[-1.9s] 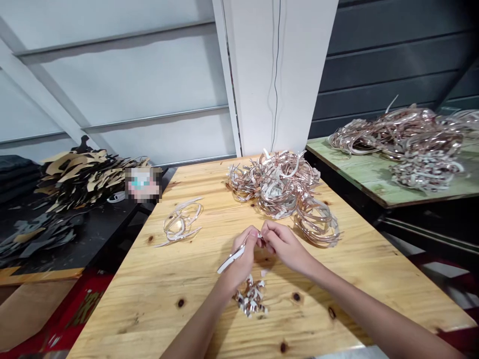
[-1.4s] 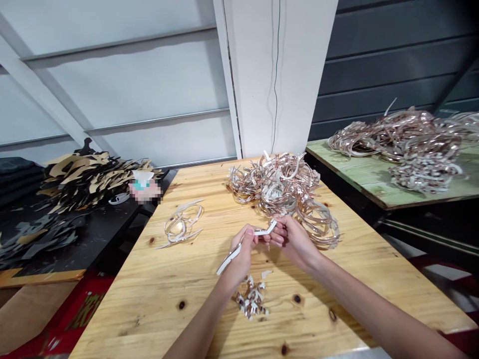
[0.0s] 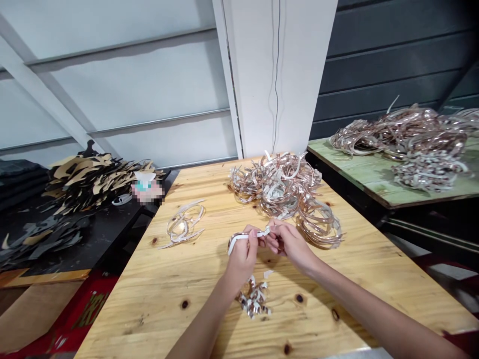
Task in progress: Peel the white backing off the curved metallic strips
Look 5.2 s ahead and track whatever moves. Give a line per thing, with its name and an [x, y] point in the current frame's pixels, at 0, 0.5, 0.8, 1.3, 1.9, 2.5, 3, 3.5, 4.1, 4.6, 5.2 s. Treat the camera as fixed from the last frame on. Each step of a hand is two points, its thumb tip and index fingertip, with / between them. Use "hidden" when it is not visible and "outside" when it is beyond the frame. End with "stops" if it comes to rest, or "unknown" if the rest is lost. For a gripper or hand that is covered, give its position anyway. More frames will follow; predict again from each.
curved metallic strip: [241, 236] [244, 237] [244, 239] [239, 236] [233, 239] [223, 229] [223, 229] [226, 230] [227, 252] [241, 228] [245, 247]
white backing ribbon: [264, 231] [274, 222] [271, 218] [264, 236] [257, 235] [249, 243] [254, 248] [257, 233] [260, 246] [261, 242] hidden
left hand: [257, 229]/[265, 242] [256, 230]/[261, 242] [253, 231]/[260, 239] [256, 230]/[259, 242] [247, 226]/[253, 236] [235, 218]/[240, 230] [242, 219]/[246, 236] [248, 224]/[250, 240] [253, 233]/[258, 246] [260, 230]/[260, 236] [260, 233]/[258, 247]
right hand: [269, 227]/[276, 238] [289, 211]/[299, 215] [288, 207]/[295, 212] [272, 216]/[274, 222] [258, 236]/[262, 233] [252, 251]/[259, 263] [260, 260]/[264, 270] [259, 228]/[263, 232] [262, 242]/[275, 252] [263, 238]/[272, 253] [259, 244]/[267, 255]

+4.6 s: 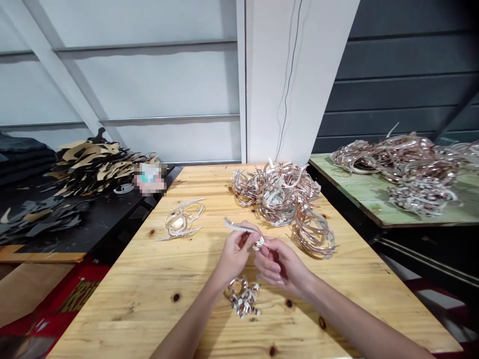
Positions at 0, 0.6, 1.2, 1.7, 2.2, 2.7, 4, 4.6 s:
curved metallic strip: [241, 228] [242, 247] [242, 282] [241, 225] [251, 273] [267, 290] [274, 284] [219, 237]
white backing ribbon: [259, 243] hidden hidden hidden hidden hidden [271, 238] [264, 249]
left hand: [259, 231]/[258, 238] [258, 235]/[255, 249] [259, 241]/[257, 255] [252, 236]/[248, 249] [257, 242]/[254, 252] [259, 244]/[263, 248] [261, 242]/[267, 238] [212, 213]/[213, 221]
right hand: [261, 239]/[268, 255] [256, 246]/[263, 257] [260, 239]/[269, 251] [258, 235]/[262, 252] [260, 240]/[263, 247] [265, 238]/[266, 246] [272, 234]/[277, 236] [262, 236]/[258, 251]

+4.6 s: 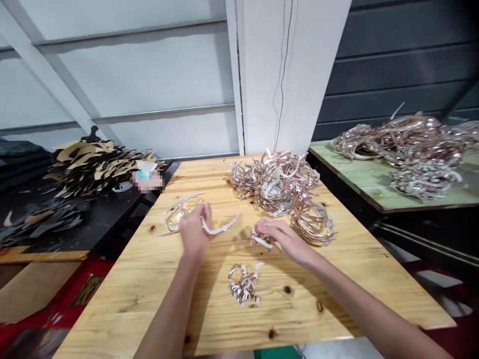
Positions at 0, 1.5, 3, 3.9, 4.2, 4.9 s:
curved metallic strip: [218, 230] [219, 217] [212, 220] stops
curved metallic strip: hidden [298, 214] [246, 233] [250, 260] [251, 260] [252, 253]
left hand: [209, 207]/[212, 214] [234, 224]/[236, 221] [249, 221]/[254, 247] [257, 227]/[255, 244] stops
right hand: [258, 227]/[255, 242] [299, 208]/[300, 213] [272, 211]/[270, 216] [265, 225]/[264, 232] [265, 226]/[267, 232] [266, 227]/[268, 234]

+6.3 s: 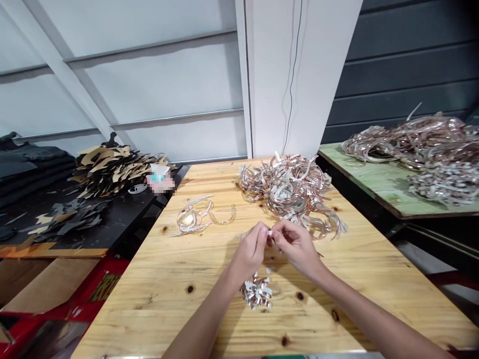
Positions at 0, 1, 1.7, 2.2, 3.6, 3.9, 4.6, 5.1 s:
curved metallic strip: [268, 233] [262, 231] [260, 230] [257, 238] [245, 234] [246, 248] [242, 247] [239, 245]
left hand: [267, 229]/[269, 243] [259, 227]/[265, 233] [261, 224]/[265, 240] [271, 229]/[274, 249] [254, 225]/[265, 237] [268, 229]/[266, 243] [263, 227]/[267, 245] [255, 226]/[260, 241]
right hand: [271, 233]/[272, 240] [268, 231]/[273, 241] [278, 224]/[284, 235] [279, 230]/[287, 242] [270, 224]/[271, 236] [271, 231]/[273, 241] [280, 221]/[289, 231] [272, 222]/[277, 230]

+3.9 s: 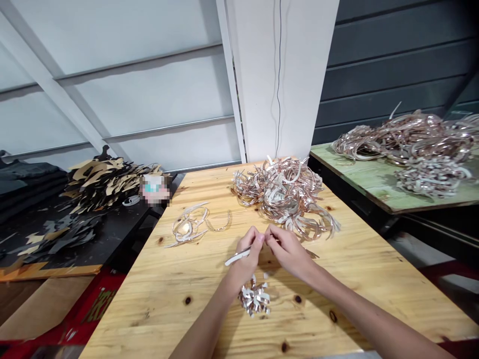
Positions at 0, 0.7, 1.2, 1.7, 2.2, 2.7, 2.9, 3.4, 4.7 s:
curved metallic strip: [242, 254] [237, 254] [233, 253] [241, 243] [242, 244] [241, 244] [244, 250] [244, 256] [190, 262]
left hand: [263, 234]/[261, 248] [257, 232]/[262, 250] [249, 232]/[255, 246] [259, 233]/[262, 249] [259, 233]/[268, 244] [261, 236]/[269, 251] [266, 236]/[274, 255] [263, 233]/[265, 250] [206, 210]/[216, 208]
right hand: [266, 236]/[269, 246] [274, 225]/[282, 234] [265, 227]/[272, 234] [262, 239]/[268, 251] [276, 221]/[284, 231] [282, 226]/[291, 238] [276, 233]/[285, 244] [288, 215]/[295, 225] [251, 300]/[261, 306]

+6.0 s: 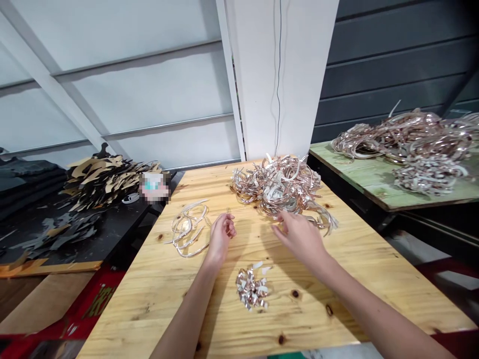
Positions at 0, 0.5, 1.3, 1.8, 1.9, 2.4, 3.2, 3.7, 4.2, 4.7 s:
curved metallic strip: hidden [283, 216] [245, 225] [255, 222] [256, 222] [257, 226] [245, 258] [248, 258] [251, 261] [254, 263]
curved metallic strip: hidden hidden [251, 228] [261, 222] [260, 220] [253, 218] stops
left hand: [227, 214]/[231, 219] [251, 227]/[252, 223] [250, 221]/[253, 223] [251, 243]/[253, 223] [246, 246]/[256, 225] [247, 236]/[256, 229] [262, 230]/[262, 247] [262, 233]/[258, 246] [262, 233]/[258, 246] [259, 233]/[263, 237]
right hand: [274, 228]/[279, 229] [278, 225]/[290, 233] [266, 227]/[269, 237] [277, 225]/[277, 232] [277, 225]/[275, 224] [279, 221]/[279, 228] [262, 229]/[264, 235] [260, 235]/[263, 237] [260, 235]/[263, 237] [260, 233]/[262, 233]

